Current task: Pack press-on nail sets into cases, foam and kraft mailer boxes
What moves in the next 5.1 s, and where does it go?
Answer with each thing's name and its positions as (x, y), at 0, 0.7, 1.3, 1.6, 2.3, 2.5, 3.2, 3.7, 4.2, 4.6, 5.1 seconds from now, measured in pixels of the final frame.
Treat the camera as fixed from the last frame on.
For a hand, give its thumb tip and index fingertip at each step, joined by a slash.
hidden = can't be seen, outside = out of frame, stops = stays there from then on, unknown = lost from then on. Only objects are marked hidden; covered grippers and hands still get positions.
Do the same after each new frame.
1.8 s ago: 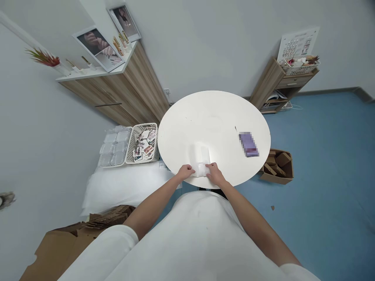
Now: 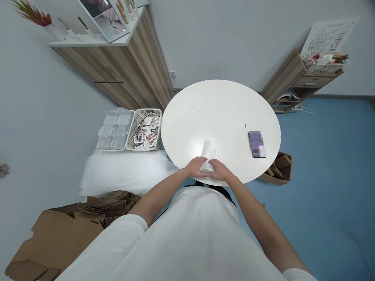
white foam-wrapped nail case: (207, 162) (208, 153) (209, 153) (209, 151) (176, 141) (171, 134) stops
kraft mailer box: (50, 244) (50, 244) (50, 244) (50, 244) (50, 244) (50, 244) (50, 244) (50, 244) (50, 244) (44, 276) outside
left hand: (208, 175)/(209, 161) (205, 155)/(202, 156) (204, 155)/(199, 152) (206, 159)/(203, 154) (179, 150)/(174, 145) (176, 146)/(169, 138) (176, 154)/(171, 145) (164, 182)/(162, 174) (88, 258)/(73, 257) (89, 269)/(88, 264) (70, 280)/(85, 272)
right hand: (211, 174)/(208, 163) (213, 154)/(213, 155) (214, 157)/(219, 151) (210, 159)/(213, 154) (177, 147)/(179, 140) (171, 140)/(174, 134) (178, 150)/(181, 143) (161, 173)/(160, 168) (92, 223)/(86, 216) (86, 218)/(87, 213) (95, 269)/(103, 251)

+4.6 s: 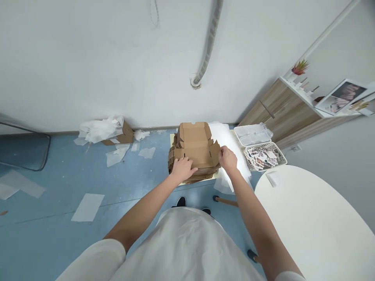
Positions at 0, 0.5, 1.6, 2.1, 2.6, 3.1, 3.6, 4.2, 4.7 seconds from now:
kraft mailer box: (195, 148) (194, 147) (226, 154) (284, 203) (304, 251) (298, 248) (305, 248) (301, 246) (303, 243)
left hand: (198, 169)/(192, 164) (193, 161)/(192, 165) (202, 164)/(193, 149) (253, 191)/(254, 186) (280, 223)/(280, 218) (278, 222)/(280, 223) (282, 226)/(289, 219) (274, 240)/(290, 235) (278, 234)/(298, 233)
right hand: (221, 153)/(220, 151) (201, 173)/(202, 171) unknown

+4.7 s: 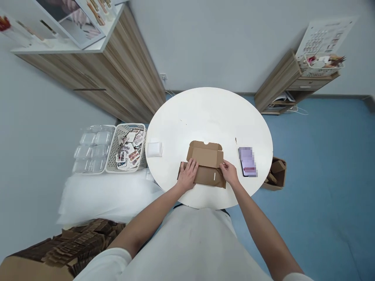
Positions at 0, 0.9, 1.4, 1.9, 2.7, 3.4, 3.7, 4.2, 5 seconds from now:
kraft mailer box: (205, 165) (198, 170) (196, 171) (194, 174) (194, 174) (197, 171) (197, 172) (203, 175) (209, 164)
left hand: (195, 183)/(199, 163) (175, 182)/(175, 171) (182, 182)/(181, 174) (179, 181)/(179, 179) (183, 196)/(184, 170) (188, 194)/(186, 169) (189, 196)/(187, 170) (194, 198)/(192, 173) (200, 186)/(195, 172)
right hand: (220, 165)/(220, 161) (204, 189)/(205, 171) (198, 191)/(203, 170) (197, 200)/(199, 174) (199, 198)/(200, 174) (219, 186)/(220, 180) (209, 185)/(212, 181) (216, 189)/(217, 189) (219, 186)/(221, 176)

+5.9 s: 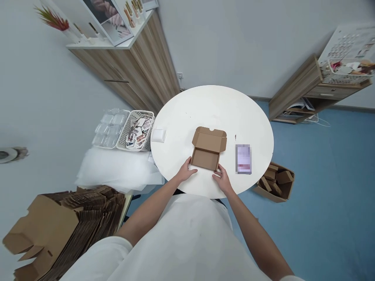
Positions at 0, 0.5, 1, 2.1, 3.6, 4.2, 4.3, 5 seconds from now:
white foam-wrapped nail case: (159, 135) (159, 135) (159, 135) (174, 147) (204, 158) (201, 160) stops
left hand: (197, 170)/(191, 156) (187, 166)/(182, 154) (158, 144)/(154, 138) (168, 151)/(166, 144) (195, 167)/(201, 163) (191, 147)/(191, 143) (190, 141)/(191, 140) (183, 139)/(194, 143)
right hand: (213, 175)/(218, 163) (210, 174)/(214, 166) (165, 147)/(170, 144) (178, 153)/(182, 151) (207, 168)/(206, 163) (228, 153)/(230, 150) (236, 150)/(232, 149) (232, 149)/(220, 147)

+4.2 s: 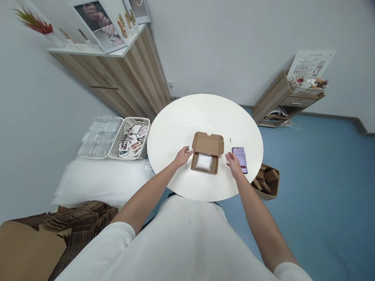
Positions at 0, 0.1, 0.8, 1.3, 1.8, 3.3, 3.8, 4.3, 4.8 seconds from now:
kraft mailer box: (206, 154) (206, 154) (206, 156) (205, 166) stops
left hand: (192, 151)/(190, 148) (190, 145)/(190, 145) (184, 144)/(194, 147) (186, 154)/(194, 155) (196, 176)/(195, 169) (192, 170)/(192, 164) (190, 167)/(190, 162) (191, 168)/(192, 161) (190, 164)/(191, 161)
right hand: (227, 155)/(227, 152) (234, 152)/(228, 151) (230, 150)/(219, 150) (230, 161)/(219, 158) (217, 180)/(216, 172) (221, 173)/(219, 165) (219, 167)/(216, 163) stops

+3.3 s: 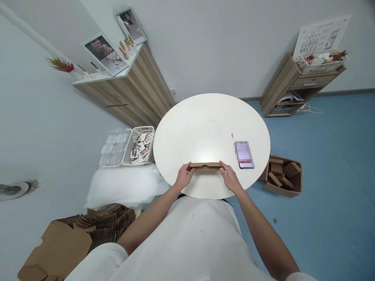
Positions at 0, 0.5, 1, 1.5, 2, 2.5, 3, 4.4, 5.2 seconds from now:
kraft mailer box: (206, 167) (205, 166) (205, 166) (207, 166) (208, 167) (207, 170) (205, 175) (280, 195) (301, 177)
left hand: (194, 169)/(193, 163) (192, 167)/(192, 162) (192, 167)/(193, 160) (190, 163)/(192, 161) (192, 167)/(192, 164) (191, 171)/(192, 165) (192, 178)/(190, 171) (279, 197)/(276, 181) (306, 186)/(297, 175)
right hand: (221, 169)/(220, 161) (220, 163)/(217, 160) (219, 163)/(217, 159) (220, 164)/(219, 160) (219, 166)/(219, 164) (219, 171)/(218, 165) (213, 186)/(218, 175) (299, 212)/(309, 208) (324, 204)/(329, 204)

